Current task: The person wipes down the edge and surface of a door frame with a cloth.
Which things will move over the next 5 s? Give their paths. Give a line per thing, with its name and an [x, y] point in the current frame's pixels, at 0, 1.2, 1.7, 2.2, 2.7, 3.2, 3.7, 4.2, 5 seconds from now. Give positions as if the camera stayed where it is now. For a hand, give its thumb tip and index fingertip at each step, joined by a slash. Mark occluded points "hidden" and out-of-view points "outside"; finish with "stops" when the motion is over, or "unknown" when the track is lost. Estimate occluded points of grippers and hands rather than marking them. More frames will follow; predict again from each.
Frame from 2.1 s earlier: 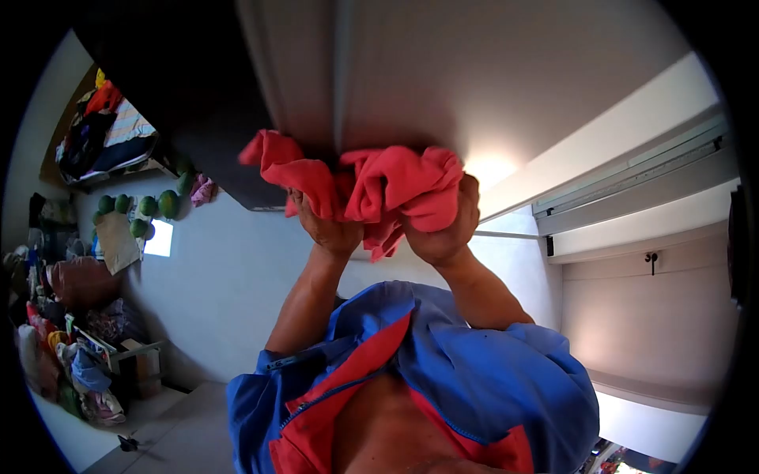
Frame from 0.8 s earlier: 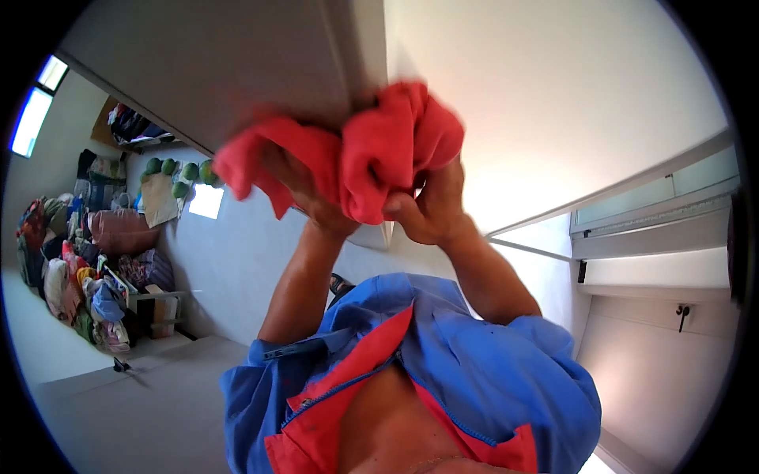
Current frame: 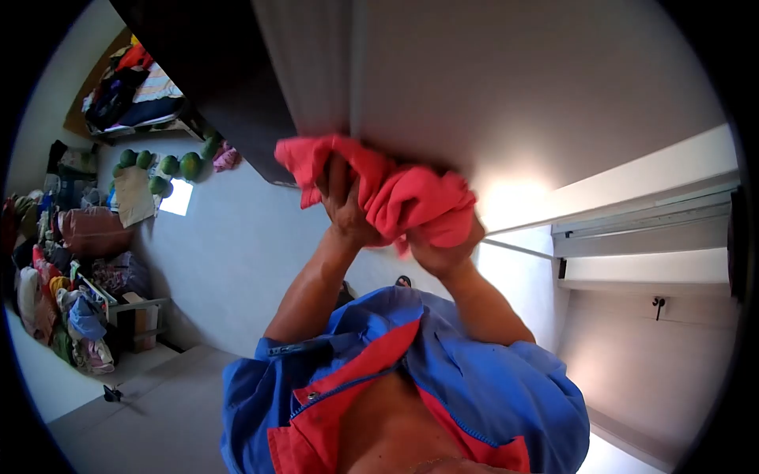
red cloth: [382, 193] [345, 200] [522, 198] [444, 229] [429, 228] [347, 215] [340, 214] [421, 209] [451, 219]
left hand: [401, 182]/[377, 152] [351, 204]/[333, 172] [536, 210]/[530, 174] [451, 226]/[436, 204] [435, 214]/[409, 196] [365, 211]/[350, 198] [342, 215]/[343, 202] [437, 207]/[432, 181] [464, 223]/[456, 202]
right hand: [401, 213]/[429, 184] [354, 219]/[363, 195] [553, 210]/[586, 195] [461, 222]/[468, 203] [450, 245]/[460, 218] [358, 236]/[358, 214] [348, 241]/[344, 221] [453, 241]/[474, 215] [454, 219]/[464, 192]

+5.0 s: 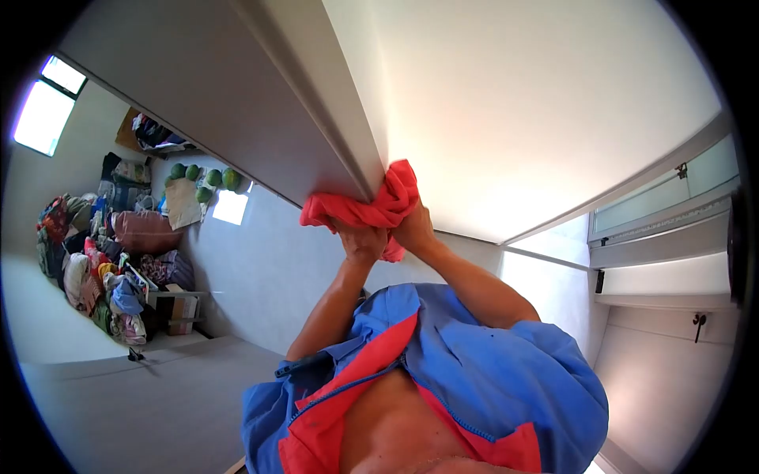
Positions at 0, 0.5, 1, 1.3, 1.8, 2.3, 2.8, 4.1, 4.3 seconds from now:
red cloth: [374, 209] [323, 187] [267, 170] [252, 164] [239, 168] [231, 160] [279, 162] [344, 191] [321, 183]
left hand: [391, 213]/[372, 191] [338, 178]/[295, 156] [301, 171]/[264, 141] [259, 153]/[207, 146] [260, 178]/[259, 148] [266, 155]/[255, 135] [329, 166]/[286, 124] [373, 183]/[355, 164] [351, 179]/[333, 152]
right hand: [379, 209]/[389, 181] [355, 206]/[363, 188] [274, 195]/[282, 177] [255, 184]/[258, 162] [229, 181]/[230, 165] [226, 169]/[212, 160] [313, 161]/[319, 151] [362, 192]/[377, 162] [338, 203]/[367, 173]

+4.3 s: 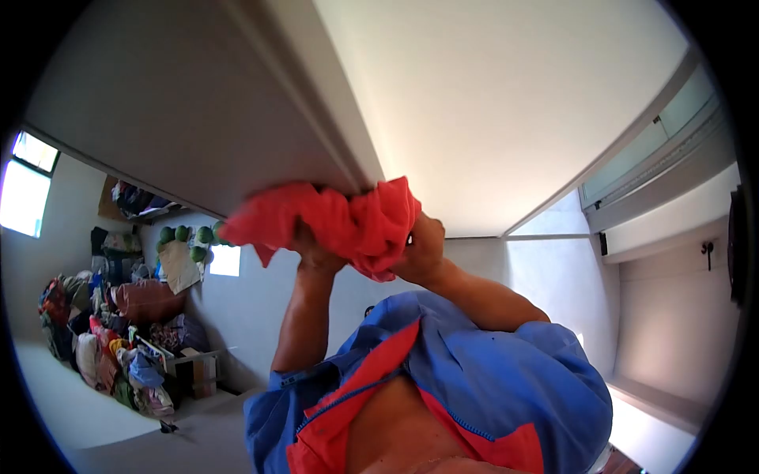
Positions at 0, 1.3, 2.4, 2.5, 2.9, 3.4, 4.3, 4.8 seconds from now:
red cloth: [338, 225] [277, 232] [373, 215] [370, 216] [342, 210] [330, 189] [228, 224] [215, 218]
left hand: [365, 214]/[342, 191] [307, 226]/[298, 215] [399, 206]/[368, 184] [400, 202]/[368, 180] [348, 174]/[274, 169] [364, 187]/[325, 152] [250, 212]/[207, 185] [224, 210]/[207, 176]
right hand: [361, 241]/[382, 206] [273, 255]/[272, 232] [384, 203]/[391, 168] [387, 205]/[390, 173] [374, 202]/[377, 153] [340, 187]/[355, 138] [237, 236]/[228, 215] [225, 220]/[211, 205]

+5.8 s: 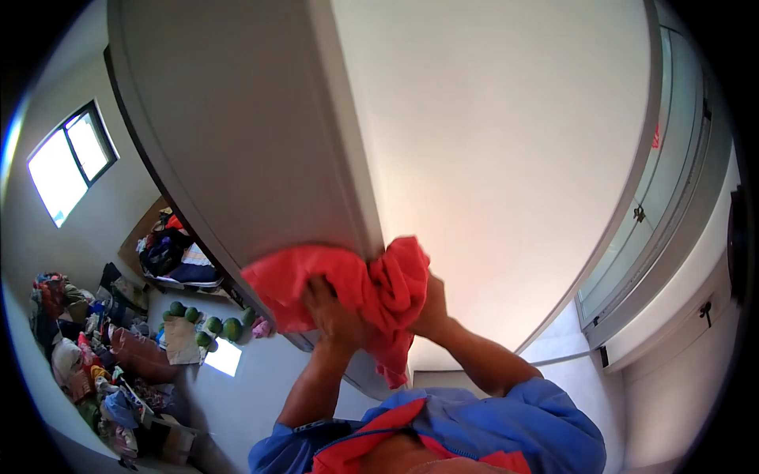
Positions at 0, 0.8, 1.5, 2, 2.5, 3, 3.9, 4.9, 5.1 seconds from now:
red cloth: [356, 288] [345, 287] [263, 296] [245, 282] [277, 280] [367, 315] [355, 310] [283, 316] [277, 296]
left hand: [368, 290]/[338, 258] [382, 307]/[352, 267] [285, 311]/[262, 257] [262, 284]/[237, 253] [289, 274]/[236, 248] [386, 314]/[369, 288] [369, 311]/[353, 289] [304, 320]/[294, 302] [298, 305]/[283, 277]
right hand: [377, 295]/[389, 265] [355, 286]/[380, 250] [266, 338]/[283, 273] [267, 291]/[251, 273] [327, 291]/[323, 272] [375, 327]/[396, 282] [365, 319]/[389, 294] [289, 325]/[293, 314] [288, 309]/[287, 300]

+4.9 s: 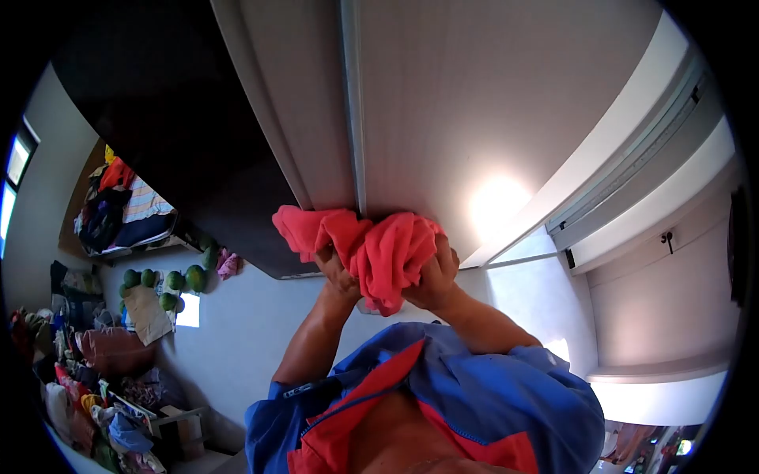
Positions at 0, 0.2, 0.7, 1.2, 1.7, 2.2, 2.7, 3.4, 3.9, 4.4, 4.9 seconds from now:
red cloth: [365, 246] [374, 219] [498, 195] [468, 245] [471, 243] [468, 244] [427, 247] [361, 260] [351, 271] [355, 234] [458, 159]
left hand: [383, 245]/[373, 224] [383, 226]/[355, 190] [480, 196]/[482, 169] [467, 246]/[459, 229] [471, 243]/[464, 226] [474, 244]/[477, 222] [428, 236]/[417, 210] [371, 256]/[352, 234] [356, 263]/[349, 253] [335, 226]/[330, 209] outside
right hand: [386, 257]/[404, 240] [418, 234]/[438, 221] [521, 202]/[539, 173] [481, 245]/[486, 193] [474, 246]/[482, 195] [465, 242]/[476, 201] [456, 246]/[480, 226] [365, 270]/[373, 247] [352, 285]/[358, 263] [381, 248]/[391, 222] [550, 60]/[547, 28]

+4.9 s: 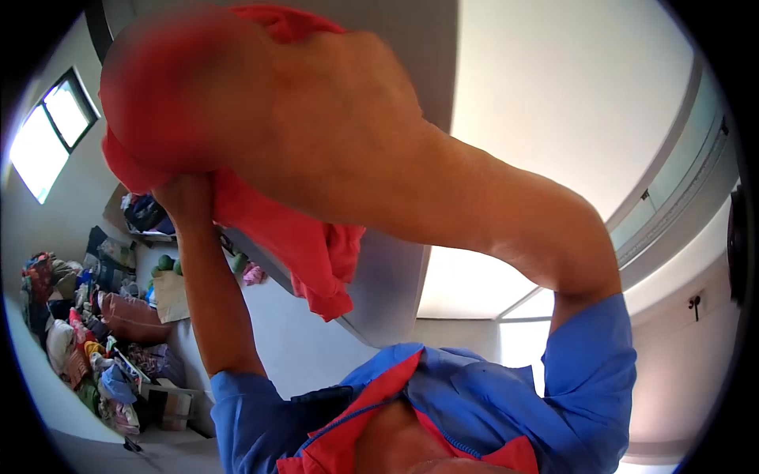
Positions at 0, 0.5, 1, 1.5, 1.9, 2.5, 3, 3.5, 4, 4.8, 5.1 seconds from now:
red cloth: [255, 201] [422, 133] [390, 280] [393, 293] [350, 290] [334, 311] [341, 316] [407, 319] [401, 327] [356, 335] [332, 324]
left hand: [170, 117]/[143, 98] [317, 72]/[268, 30] [405, 284]/[381, 256] [404, 291]/[389, 272] [365, 284]/[350, 264] [346, 313]/[339, 296] [350, 315]/[340, 297] [425, 320]/[406, 300] [406, 317]/[388, 311] [360, 333]/[347, 318] [322, 316]/[316, 307]
right hand: [241, 124]/[243, 97] [458, 27]/outside [420, 280]/[420, 238] [409, 293]/[424, 253] [369, 311]/[382, 287] [339, 321]/[347, 299] [361, 328]/[358, 310] [419, 317]/[423, 300] [413, 317]/[413, 300] [359, 322]/[355, 326] [338, 322]/[339, 322]

